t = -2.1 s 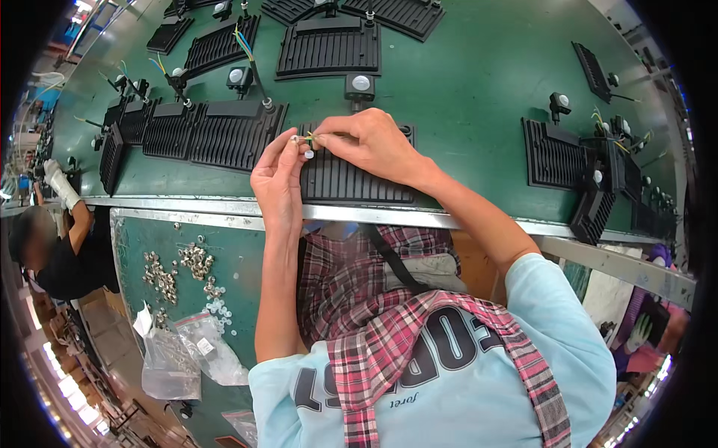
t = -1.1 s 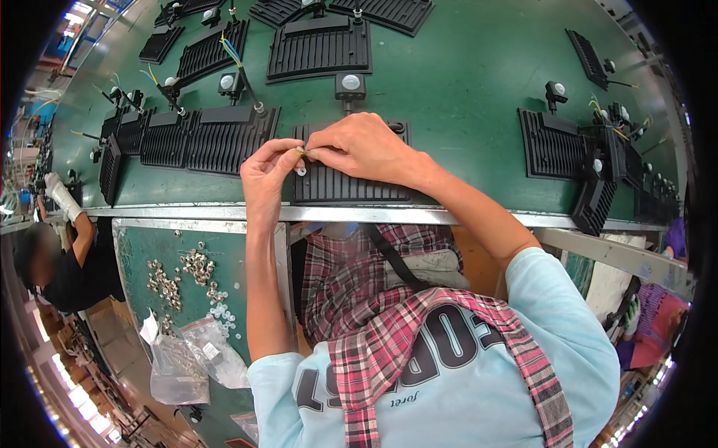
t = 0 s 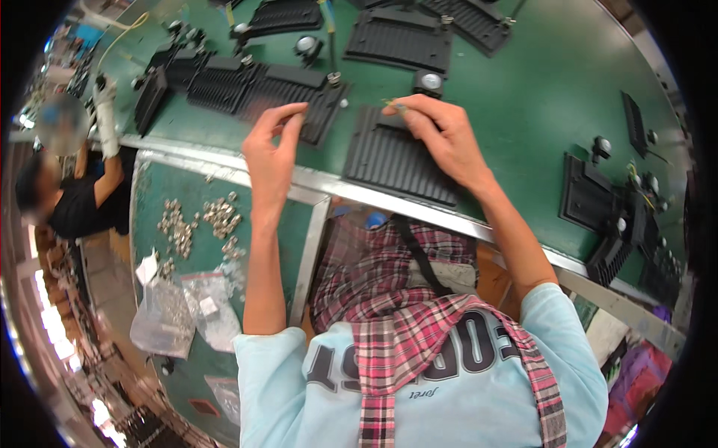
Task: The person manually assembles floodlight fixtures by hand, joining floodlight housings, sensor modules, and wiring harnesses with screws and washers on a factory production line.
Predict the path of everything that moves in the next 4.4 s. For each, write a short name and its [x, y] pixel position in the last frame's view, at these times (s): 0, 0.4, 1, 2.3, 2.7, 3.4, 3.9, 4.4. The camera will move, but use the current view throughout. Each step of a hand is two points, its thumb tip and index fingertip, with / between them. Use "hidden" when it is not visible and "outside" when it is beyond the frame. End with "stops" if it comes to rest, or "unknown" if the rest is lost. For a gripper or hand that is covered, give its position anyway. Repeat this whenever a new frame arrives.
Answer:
black floodlight with sensor and cable: [402, 157] [395, 159] [404, 158] [413, 154] [415, 156] [399, 151] [356, 131] [269, 109]
black floodlight with sensor and cable: [589, 193] [589, 193] [589, 193] [589, 193] [589, 193] [579, 186] [509, 161] [502, 158]
metal gland nut: hidden hidden [353, 122] [476, 90] [487, 118] [460, 133] [413, 107] [309, 79]
left hand: [292, 119]/[296, 107] [231, 198]/[228, 190] [344, 121]/[351, 111] [341, 116]/[343, 102] [331, 116]/[329, 105] [463, 195]/[473, 192] [419, 168]/[426, 162] [326, 118]/[328, 112]
right hand: [404, 115]/[392, 108] [400, 118]/[393, 120] [383, 132]/[379, 131] [470, 97]/[464, 91] [484, 118]/[483, 113] [568, 176]/[581, 168] [461, 158]/[484, 133] [546, 123]/[546, 103]

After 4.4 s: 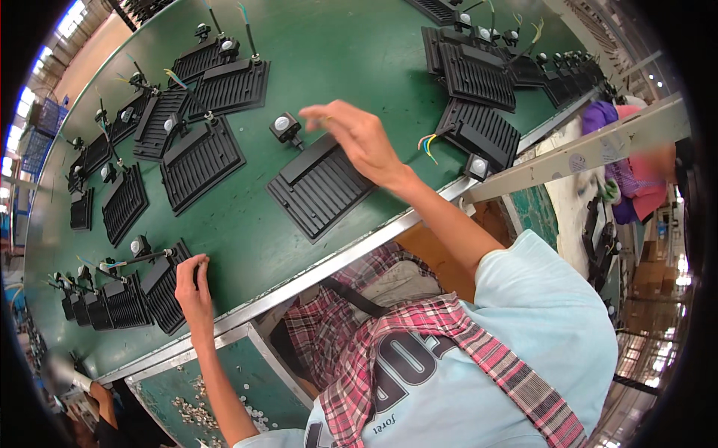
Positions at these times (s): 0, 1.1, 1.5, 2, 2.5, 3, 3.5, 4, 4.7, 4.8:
black floodlight with sensor and cable: [322, 185] [289, 236] [288, 237] [287, 239] [285, 239] [272, 241] [277, 237] [290, 233] [285, 228] [273, 240]
small white washer: hidden [236, 233] [240, 236] [250, 241] hidden hidden hidden hidden hidden hidden
metal gland nut: hidden hidden hidden hidden hidden hidden [185, 317] [230, 228] [245, 199] [246, 198]
left hand: [202, 265]/[200, 260] [233, 235]/[232, 228] [241, 239]/[237, 231] [250, 248]/[245, 240] [257, 222]/[253, 210] [196, 373]/[191, 373] [188, 316]/[185, 305] [220, 231]/[232, 215] [261, 200]/[241, 193] [295, 202]/[268, 192]
right hand: [329, 118]/[314, 105] [254, 231]/[258, 233] [256, 236]/[261, 234] [262, 244]/[266, 241] [258, 217]/[234, 213] [257, 221]/[255, 216] [254, 224]/[257, 225] [251, 226]/[255, 233] [249, 193]/[240, 198] [264, 177]/[257, 174]

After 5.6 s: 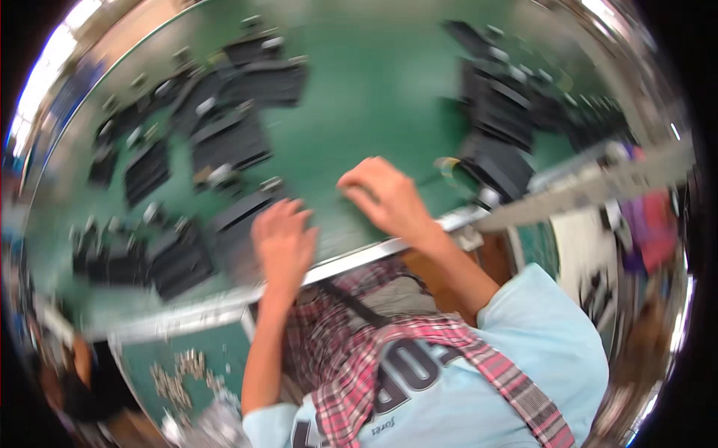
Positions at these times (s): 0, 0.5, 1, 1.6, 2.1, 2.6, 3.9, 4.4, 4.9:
black floodlight with sensor and cable: [252, 233] [217, 238] [186, 248] stops
black floodlight with sensor and cable: [496, 166] [500, 167] [464, 151] [319, 157] [329, 199] [288, 241] [268, 251] stops
black floodlight with sensor and cable: hidden [482, 85] [482, 85] [482, 85] [457, 92] [410, 152] stops
metal gland nut: [273, 185] [239, 198] [198, 212] stops
left hand: [312, 231]/[306, 215] [264, 248]/[262, 234] [221, 259]/[220, 246] [309, 184]/[295, 162] [313, 183]/[304, 153] [266, 227]/[275, 200] [191, 352]/[188, 345] [228, 371]/[226, 372] [214, 244]/[216, 230]
right hand: [350, 195]/[350, 184] [435, 192]/[454, 170] [416, 176]/[425, 156] [354, 181]/[361, 155] [424, 114]/[425, 99] [320, 130]/[313, 132] [246, 179]/[251, 194] [246, 183]/[250, 196] [244, 227]/[254, 235]

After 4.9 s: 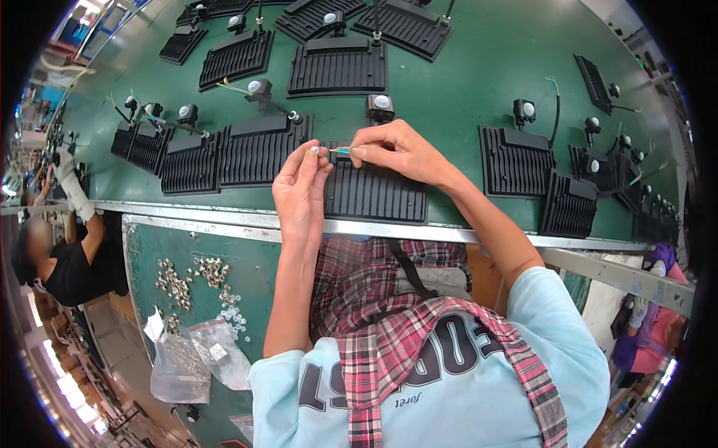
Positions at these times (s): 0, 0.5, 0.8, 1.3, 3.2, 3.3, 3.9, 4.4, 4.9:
black floodlight with sensor and cable: [376, 185] [376, 185] [369, 189] [366, 183] [370, 180] [371, 182] [349, 177] [292, 168] [214, 173]
black floodlight with sensor and cable: [516, 161] [516, 161] [516, 161] [516, 161] [516, 161] [516, 161] [506, 163] [465, 166] [410, 162]
black floodlight with sensor and cable: [595, 168] [595, 168] [595, 168] [595, 168] [595, 168] [595, 168] [595, 168] [557, 144] [505, 118]
small white washer: [315, 150] [343, 154] [364, 147] hidden hidden hidden hidden hidden hidden
metal gland nut: hidden hidden hidden hidden [421, 142] [421, 142] [392, 132] [329, 123] [272, 127]
left hand: [308, 154]/[313, 141] [336, 155]/[339, 148] [349, 165]/[344, 150] [223, 259]/[220, 254] [427, 214]/[429, 185] [427, 213]/[429, 185] [397, 200]/[402, 177] [345, 189]/[345, 168] [280, 174]/[279, 155]
right hand: [356, 151]/[358, 163] [352, 163]/[354, 165] [363, 152]/[348, 138] [364, 134]/[361, 147] [418, 139]/[427, 136] [417, 149]/[422, 142] [527, 147]/[543, 137] [482, 145]/[498, 127] [467, 138]/[476, 125]

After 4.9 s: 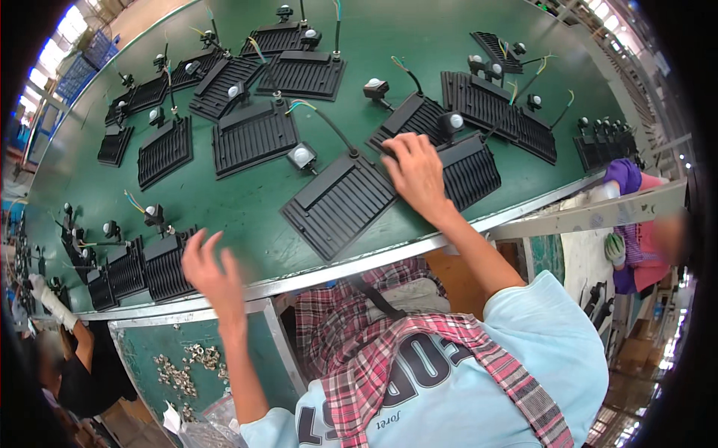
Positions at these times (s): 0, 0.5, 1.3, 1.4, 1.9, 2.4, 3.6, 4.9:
black floodlight with sensor and cable: [340, 204] [323, 210] [293, 236] [301, 239] [292, 235] stops
metal gland nut: [209, 214] [170, 231] stops
small white washer: hidden hidden hidden hidden hidden [211, 326] [260, 222] hidden
left hand: [230, 254]/[224, 237] [338, 220]/[320, 179] [257, 182]/[278, 180] [233, 205]/[251, 201] [225, 381]/[222, 382] [206, 330]/[204, 321] [257, 226]/[259, 217] [167, 322]/[165, 319]
right hand: [384, 161]/[388, 146] [311, 119]/[303, 116] [281, 195]/[290, 207] [279, 202]/[286, 214] [275, 186]/[278, 195] [274, 215]/[277, 220] [272, 229]/[265, 217] [272, 225]/[271, 226]

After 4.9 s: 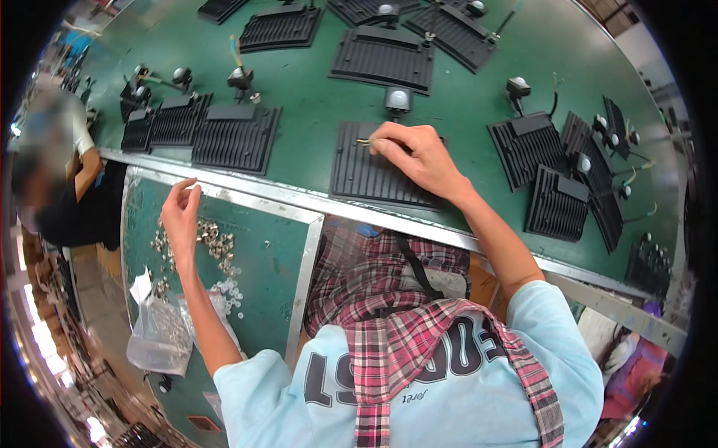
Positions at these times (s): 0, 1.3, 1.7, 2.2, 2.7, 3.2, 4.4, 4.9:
black floodlight with sensor and cable: [236, 138] [236, 138] [236, 138] [236, 138] [236, 138] [296, 140] [292, 136] [292, 136]
black floodlight with sensor and cable: [387, 166] [397, 167] [402, 164] [390, 166] [381, 162] hidden hidden hidden
black floodlight with sensor and cable: [527, 149] [527, 149] [527, 149] [527, 149] [527, 149] [522, 145] [427, 181] [420, 175]
metal gland nut: [196, 186] [371, 131] [405, 111] [458, 113] [431, 135] [344, 108] [333, 104] [333, 104]
left hand: [196, 188]/[194, 185] [361, 130]/[363, 124] [414, 154]/[408, 137] [437, 212]/[443, 179] [424, 201]/[430, 173] [339, 171]/[348, 145] [408, 191]/[409, 150] [222, 266]/[219, 261]
right hand: [377, 144]/[372, 145] [377, 139]/[373, 129] [411, 113]/[402, 104] [462, 118]/[469, 114] [469, 147]/[473, 138] [530, 159]/[542, 142] [446, 105]/[431, 111] [433, 109]/[424, 118]

